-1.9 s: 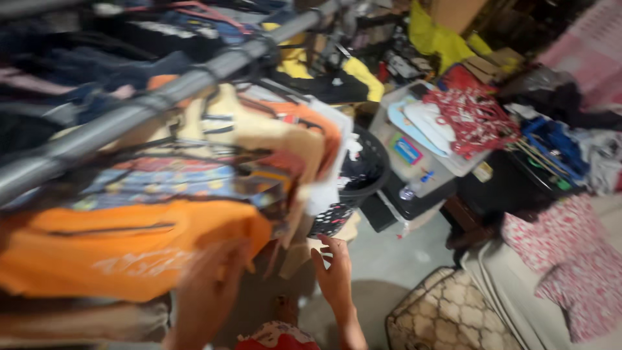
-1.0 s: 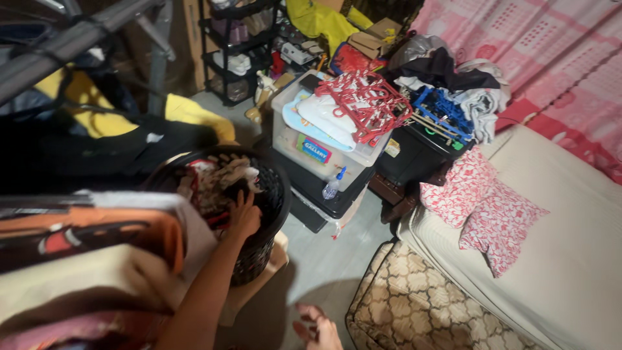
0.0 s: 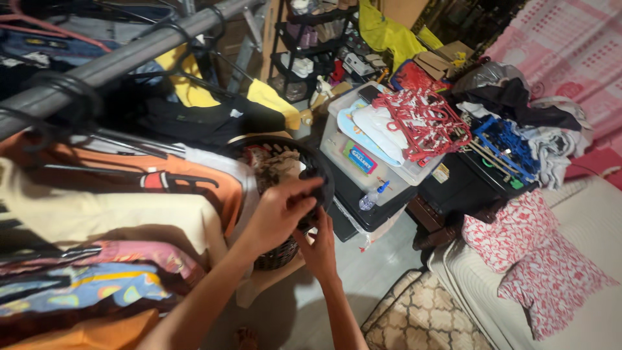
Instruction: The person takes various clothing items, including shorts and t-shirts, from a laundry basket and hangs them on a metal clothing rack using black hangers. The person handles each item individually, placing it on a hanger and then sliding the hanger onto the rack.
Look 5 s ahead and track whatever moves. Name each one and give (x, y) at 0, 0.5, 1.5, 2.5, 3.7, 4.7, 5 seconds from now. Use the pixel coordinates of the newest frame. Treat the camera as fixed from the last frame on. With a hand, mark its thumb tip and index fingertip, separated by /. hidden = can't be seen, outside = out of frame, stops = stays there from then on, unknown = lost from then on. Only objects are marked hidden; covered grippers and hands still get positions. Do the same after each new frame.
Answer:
dark t-shirt with pink print: (309, 199) (323, 231) outside hidden hidden hidden hidden
left hand: (311, 203)/(319, 182) (289, 257)/(281, 222) outside unknown
right hand: (296, 233)/(316, 208) (344, 241)/(346, 230) (113, 310)/(83, 302) unknown

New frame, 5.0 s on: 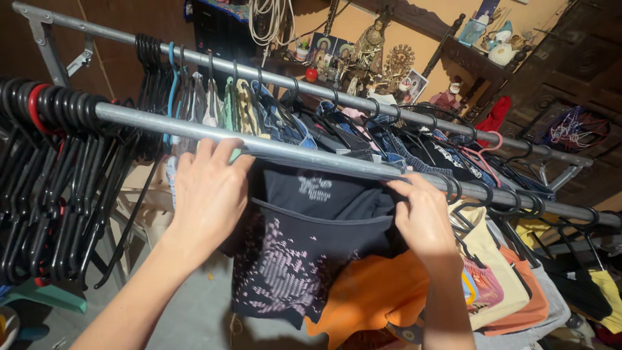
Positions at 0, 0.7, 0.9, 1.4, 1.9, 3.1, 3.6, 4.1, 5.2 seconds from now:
dark t-shirt with pink print: (309, 233) (315, 242) (326, 243) (330, 248) (332, 249) (339, 258) (340, 266) (334, 268) (350, 243)
black plastic hanger: hidden hidden hidden (78, 193) (70, 189) (236, 205) (235, 191) (291, 175) (389, 162)
left hand: (237, 180)/(246, 159) (246, 189)/(253, 183) (186, 189)/(188, 180) (91, 214)/(78, 203) (66, 214)/(54, 195) (326, 225)/(326, 221) (327, 203)/(327, 200) (361, 195)/(368, 197) (286, 196)/(275, 178)
right hand: (405, 203)/(388, 183) (390, 187)/(384, 165) (384, 190)/(378, 167) (382, 193)/(377, 170) (391, 197)/(385, 175) (392, 216)/(380, 180) (391, 223)/(378, 185) (364, 217)/(368, 185) (448, 207)/(453, 196)

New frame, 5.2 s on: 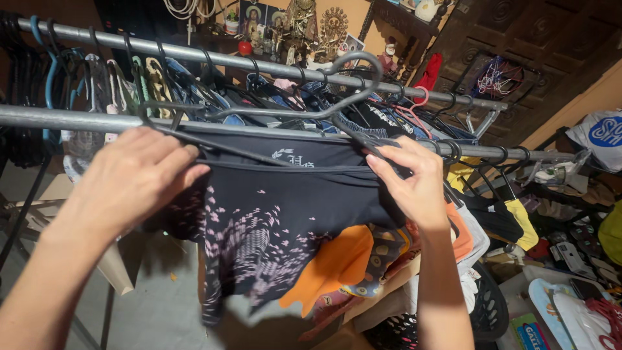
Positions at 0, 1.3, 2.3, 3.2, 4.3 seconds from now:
dark t-shirt with pink print: (277, 212) (268, 215) (241, 229) (247, 215) (265, 236)
black plastic hanger: (306, 122) (284, 142) (260, 127) (255, 130) (258, 158)
left hand: (201, 174)/(185, 157) (157, 114)/(157, 100) (169, 133)/(155, 127) (151, 129)/(153, 119) (194, 160)/(181, 151)
right hand: (371, 160)/(375, 148) (359, 171)/(365, 159) (348, 168)/(343, 152) (350, 162)/(346, 158) (324, 202)/(328, 196)

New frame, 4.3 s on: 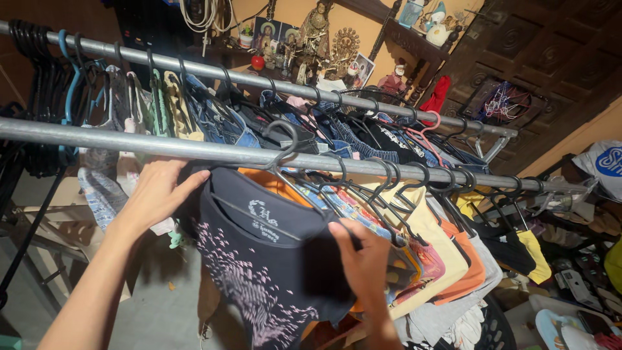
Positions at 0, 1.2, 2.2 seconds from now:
dark t-shirt with pink print: (272, 258) (272, 257) (303, 264)
black plastic hanger: (270, 177) (290, 195) (309, 202)
left hand: (205, 175)/(193, 165) (267, 173)/(269, 164) (304, 194)/(314, 175)
right hand: (335, 226)/(339, 221) (334, 243)/(338, 239) (391, 225)/(402, 221)

